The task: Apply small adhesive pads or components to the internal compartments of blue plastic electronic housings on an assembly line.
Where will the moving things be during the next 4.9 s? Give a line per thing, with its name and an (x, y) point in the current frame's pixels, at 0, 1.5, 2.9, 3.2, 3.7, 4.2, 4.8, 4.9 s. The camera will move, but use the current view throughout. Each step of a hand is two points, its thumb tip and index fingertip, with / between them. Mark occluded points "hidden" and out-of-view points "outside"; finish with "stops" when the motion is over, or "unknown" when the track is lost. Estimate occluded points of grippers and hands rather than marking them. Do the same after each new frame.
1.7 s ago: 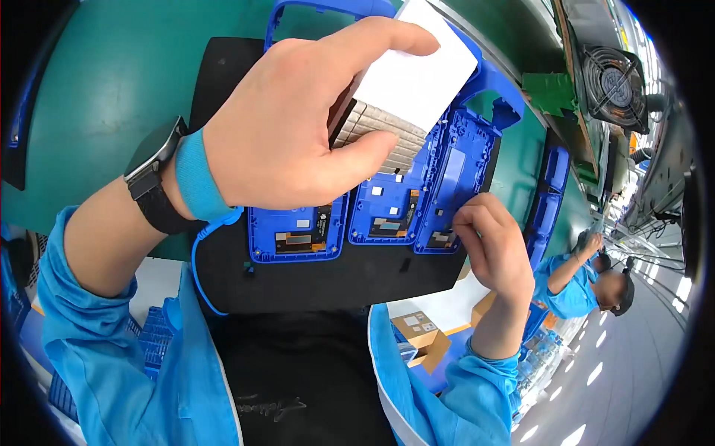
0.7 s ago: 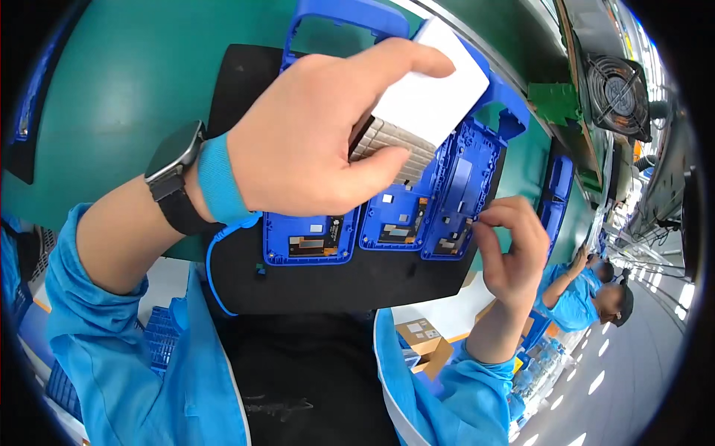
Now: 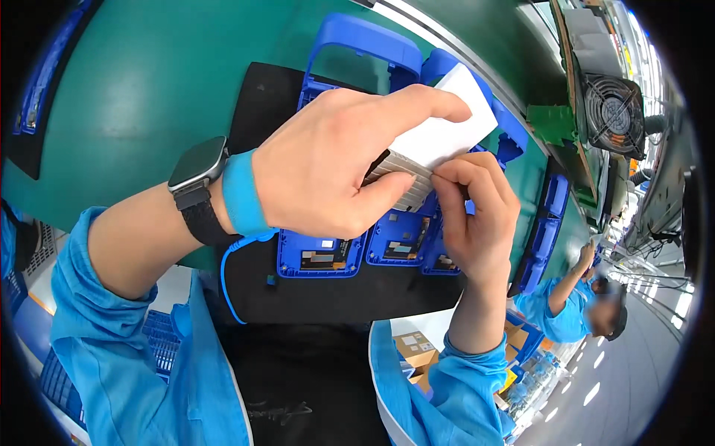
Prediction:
white sheet of grey adhesive pads: (430, 139) (426, 106) (423, 110) (422, 111) (423, 110) (430, 118) (430, 137) (428, 135)
left hand: (392, 175)/(455, 114) (400, 136)/(436, 72) (400, 138)/(441, 72) (405, 142)/(433, 60) (399, 139)/(437, 76) (395, 149)/(448, 85) (384, 161)/(449, 111) (384, 161)/(449, 109)
right hand: (434, 179)/(440, 174) (419, 219)/(416, 213) (420, 234)/(424, 229) (422, 231)/(422, 229) (417, 237)/(421, 221) (467, 199)/(474, 185) (432, 169)/(438, 166) (431, 170)/(436, 167)

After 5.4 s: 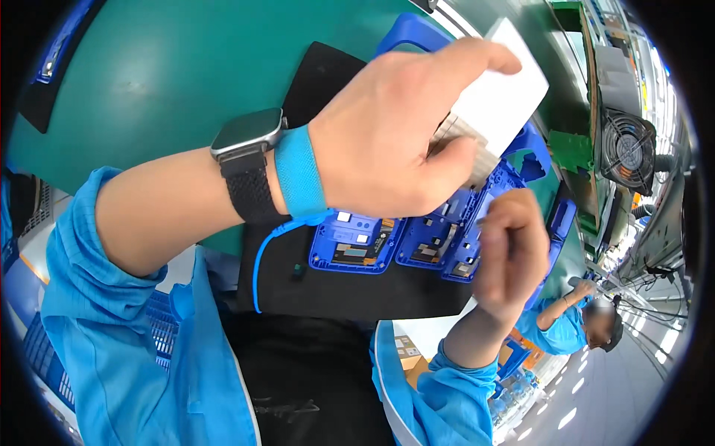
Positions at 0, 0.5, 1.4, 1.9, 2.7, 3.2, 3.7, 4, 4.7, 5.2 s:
white sheet of grey adhesive pads: (488, 106) (469, 49) (488, 68) (491, 69) (492, 73) stops
left hand: (453, 138)/(507, 73) (460, 79)/outside (459, 94)/(485, 27) (458, 97)/(484, 30) (456, 97)/(483, 34) (459, 97)/(484, 36) (461, 98)/(486, 39) (462, 98)/(489, 38) (461, 100)/(485, 41) (462, 101)/(486, 43)
right hand: (479, 217)/(482, 221) (375, 217)/(372, 209) (379, 213)/(375, 207) (393, 239)/(394, 230) (390, 244)/(389, 235) (390, 240)/(388, 231) (395, 232)/(392, 230) (394, 236)/(391, 230) (393, 233)/(391, 229) (396, 241)/(393, 237)

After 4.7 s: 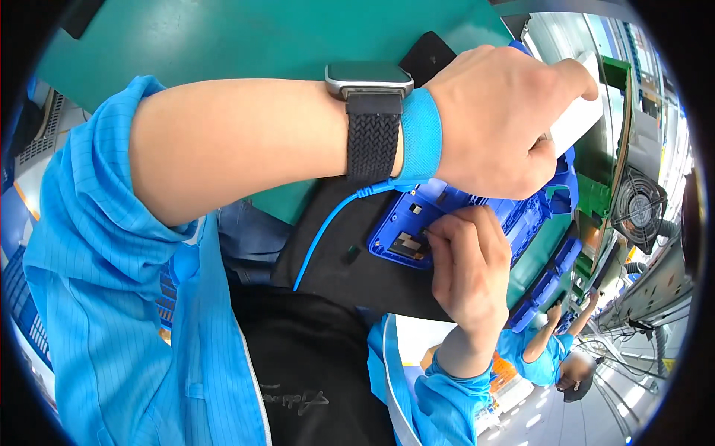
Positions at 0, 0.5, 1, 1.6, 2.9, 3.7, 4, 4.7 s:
white sheet of grey adhesive pads: (567, 123) (568, 123) (570, 123) (573, 111) (272, 142) hidden hidden (236, 107)
black tray with three blue housings: (465, 209) (465, 209) (465, 209) (465, 209) (475, 227) (508, 242) (505, 247) (535, 277)
left hand: (541, 134)/(570, 92) (541, 134)/(569, 93) (541, 132)/(570, 92) (554, 143)/(592, 89) (235, 190)/(231, 149) unknown
right hand: (436, 233)/(440, 229) (439, 242)/(442, 237) (435, 240)/(439, 233) (429, 313)/(449, 304) (466, 311)/(464, 285) (496, 308)/(485, 298) (490, 312)/(484, 299) (424, 224)/(424, 181)

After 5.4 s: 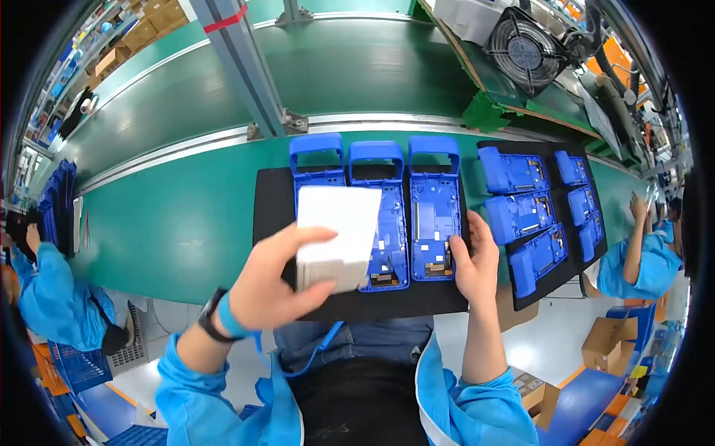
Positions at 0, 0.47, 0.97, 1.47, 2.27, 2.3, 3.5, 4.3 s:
white sheet of grey adhesive pads: (335, 237) (364, 197) (369, 207) (362, 196) (338, 186) (338, 188) (337, 195) (352, 191)
black tray with three blue housings: (374, 226) (358, 234) stops
left hand: (329, 283)/(336, 235) (356, 229)/(363, 180) (355, 244)/(376, 194) (351, 232)/(362, 174) (339, 206)/(334, 155) (338, 206)/(335, 154) (336, 208)/(334, 156) (346, 222)/(357, 174)
right hand: (455, 237)/(468, 210) (454, 243)/(455, 218) (377, 234)/(375, 226) (401, 239)/(398, 236) (434, 251)/(428, 246) (434, 251)/(428, 246) (451, 261)/(445, 256) (440, 237)/(436, 228)

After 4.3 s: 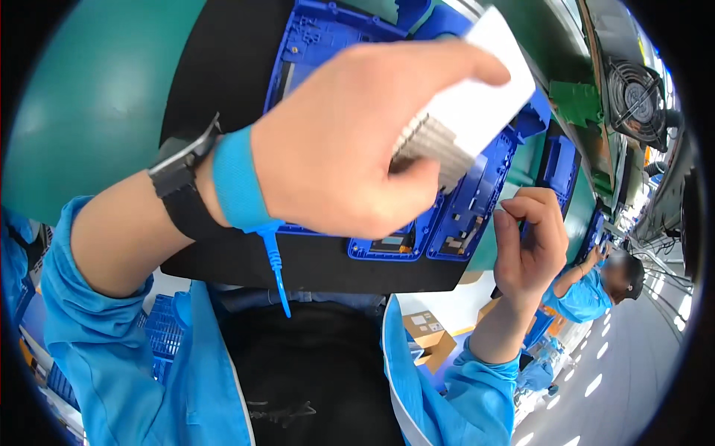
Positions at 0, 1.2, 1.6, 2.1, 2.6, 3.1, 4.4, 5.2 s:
white sheet of grey adhesive pads: (461, 106) (416, 12) (427, 17) (425, 12) (424, 14) (423, 18) (448, 15) (490, 61)
left hand: (415, 150)/(490, 88) (440, 62)/outside (434, 36)/outside (429, 41)/outside (425, 42)/outside (430, 43)/outside (419, 68)/outside (412, 124)/(502, 60)
right hand: (490, 211)/(500, 204) (447, 203)/(450, 198) (418, 208)/(415, 199) (423, 213)/(414, 202) (411, 209)/(416, 201) (420, 210)/(420, 200) (435, 221)/(438, 213) (447, 104)/(454, 95)

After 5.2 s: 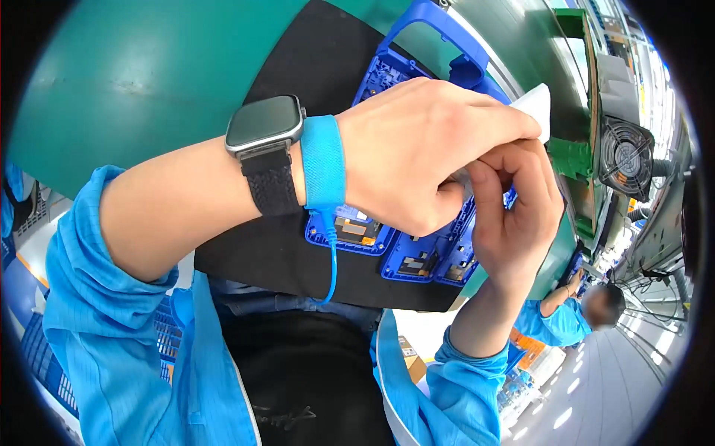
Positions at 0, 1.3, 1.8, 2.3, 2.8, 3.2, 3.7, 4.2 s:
white sheet of grey adhesive pads: (514, 136) (472, 23) (474, 24) (481, 27) (480, 31) (481, 31) (481, 36) outside
left hand: (447, 172)/(523, 136) (483, 37)/outside (484, 44)/outside (488, 51)/outside (488, 54)/outside (486, 55)/outside (462, 67)/outside (310, 54)/outside
right hand: (473, 159)/(482, 154) (375, 189)/(373, 181) (376, 185)/(373, 178) (378, 190)/(384, 182) (388, 210)/(389, 206) (389, 210)/(390, 205) (481, 231)/(491, 223) (368, 336)/(371, 317)

